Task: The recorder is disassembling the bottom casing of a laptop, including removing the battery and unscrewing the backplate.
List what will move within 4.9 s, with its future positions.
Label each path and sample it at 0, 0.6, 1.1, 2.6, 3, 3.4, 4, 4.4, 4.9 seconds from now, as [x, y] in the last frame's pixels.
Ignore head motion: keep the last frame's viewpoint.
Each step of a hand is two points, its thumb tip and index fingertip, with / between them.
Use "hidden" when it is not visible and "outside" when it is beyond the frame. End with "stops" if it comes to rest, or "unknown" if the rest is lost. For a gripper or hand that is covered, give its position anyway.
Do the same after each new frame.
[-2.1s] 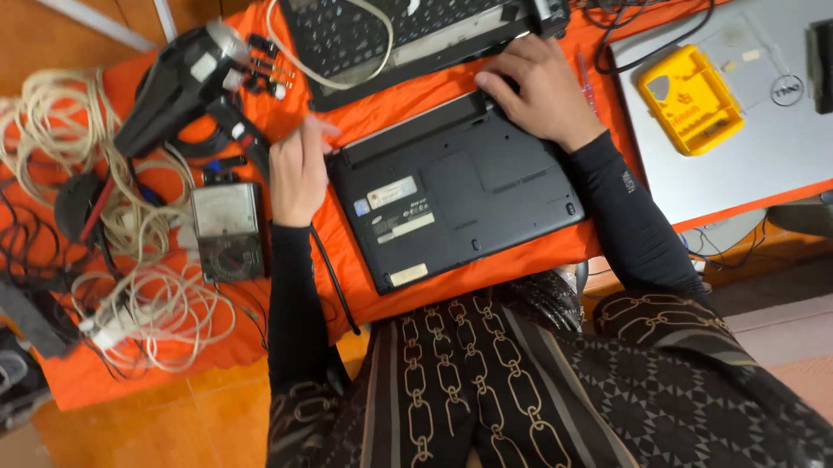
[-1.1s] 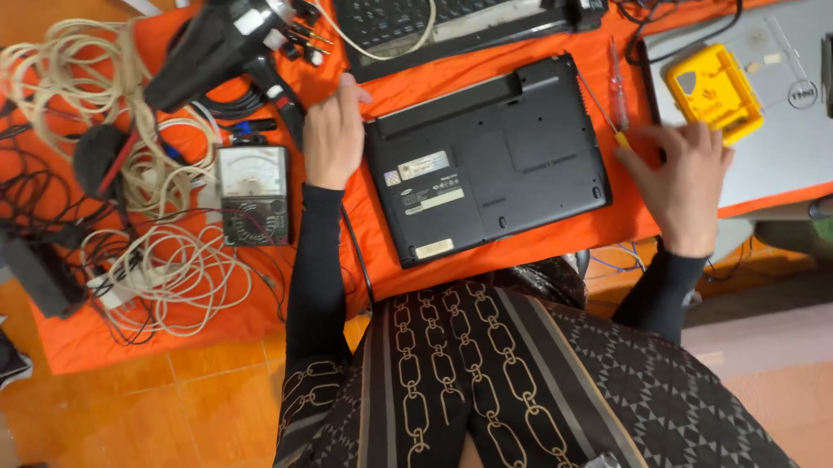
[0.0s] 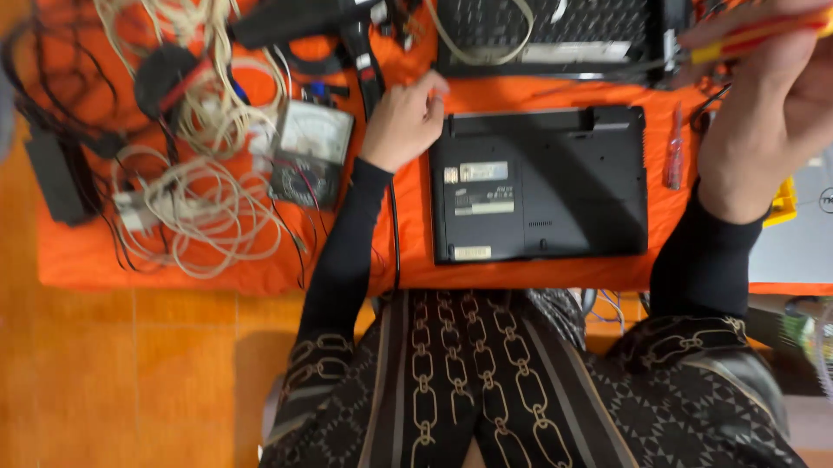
yellow and red screwdriver: [709, 53] [650, 24] [416, 74] [515, 46] [508, 45] [501, 57] [502, 54] [500, 58] [504, 63]
left hand: [434, 100]/[442, 93] [434, 107]/[443, 107] [437, 106]/[447, 107] [436, 109]/[435, 115] [438, 109]/[436, 113] [435, 110]/[435, 117] [438, 109]/[436, 115] [438, 111]/[434, 116] [427, 117]/[431, 125]
right hand: [781, 49]/[741, 56] [722, 14]/[674, 6] [416, 119]/[397, 71] [528, 33]/[531, 24] [512, 39]/[518, 25] [502, 57]/[506, 41] [506, 53]/[509, 38] [503, 56]/[507, 40] [513, 61]/[503, 46]

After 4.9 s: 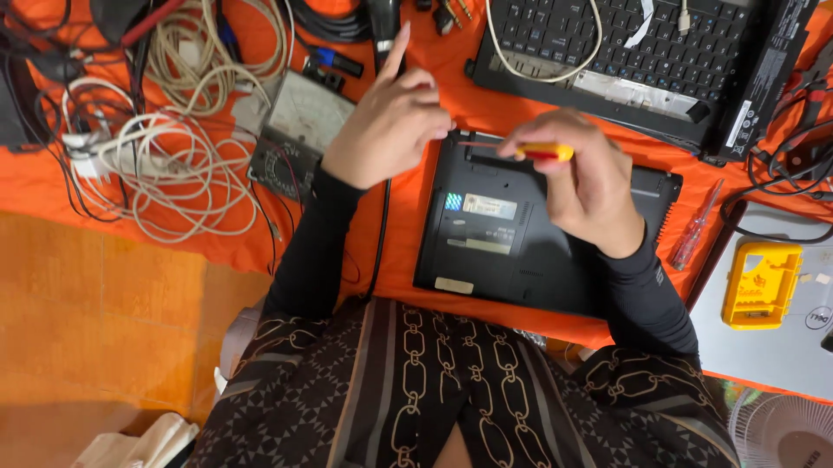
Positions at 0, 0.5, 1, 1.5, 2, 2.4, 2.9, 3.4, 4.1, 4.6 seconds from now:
yellow and red screwdriver: [526, 149] [510, 140] [477, 197] [475, 199] [473, 185] [470, 189] [484, 186] [484, 180] [467, 184] [469, 197]
left hand: [433, 125]/[435, 135] [447, 125]/[449, 121] [441, 147]/[436, 150] [431, 147]/[427, 153] [435, 134]/[436, 134] [436, 133]/[434, 138] [433, 117]/[440, 127] [441, 121]/[442, 127] [443, 122]/[441, 128] [446, 128]/[446, 121]
right hand: [537, 154]/[533, 125] [515, 156]/[496, 151] [479, 212]/[480, 201] [480, 196]/[477, 187] [472, 193]/[474, 180] [474, 195]/[474, 180] [485, 191]/[467, 173] [487, 169]/[482, 144] [461, 180]/[441, 159] [457, 195]/[444, 178]

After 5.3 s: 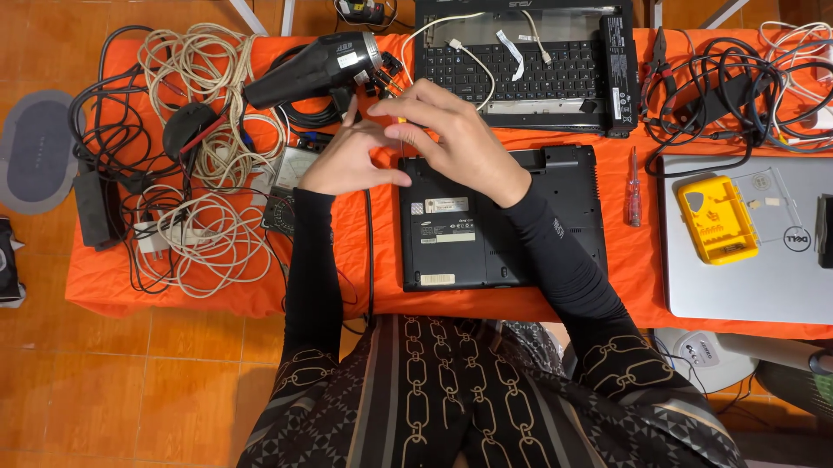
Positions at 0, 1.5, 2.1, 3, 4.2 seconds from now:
right hand: [392, 134]/[376, 108] [399, 135]/[377, 117] [394, 142]/[368, 123] [398, 147]/[378, 124] [395, 142]/[379, 125]

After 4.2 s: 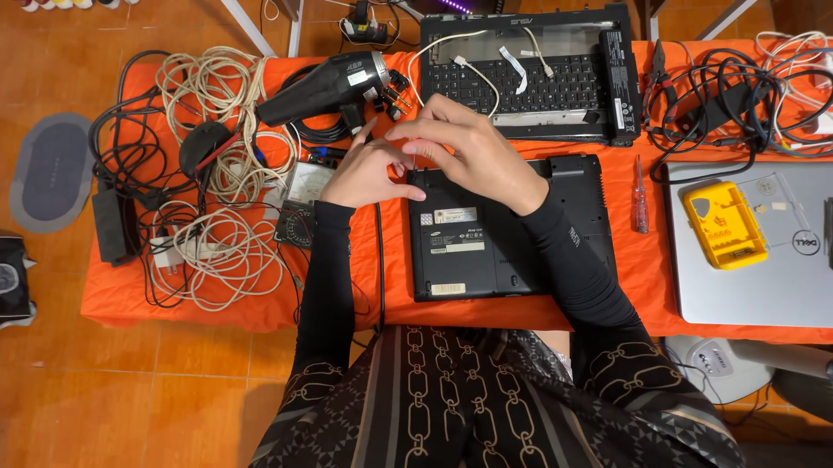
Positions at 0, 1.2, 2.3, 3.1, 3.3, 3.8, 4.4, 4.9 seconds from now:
right hand: [408, 153]/[392, 136] [402, 151]/[391, 135] [403, 149]/[386, 130] [404, 149]/[383, 130] [416, 145]/[381, 118] [402, 151]/[380, 129] stops

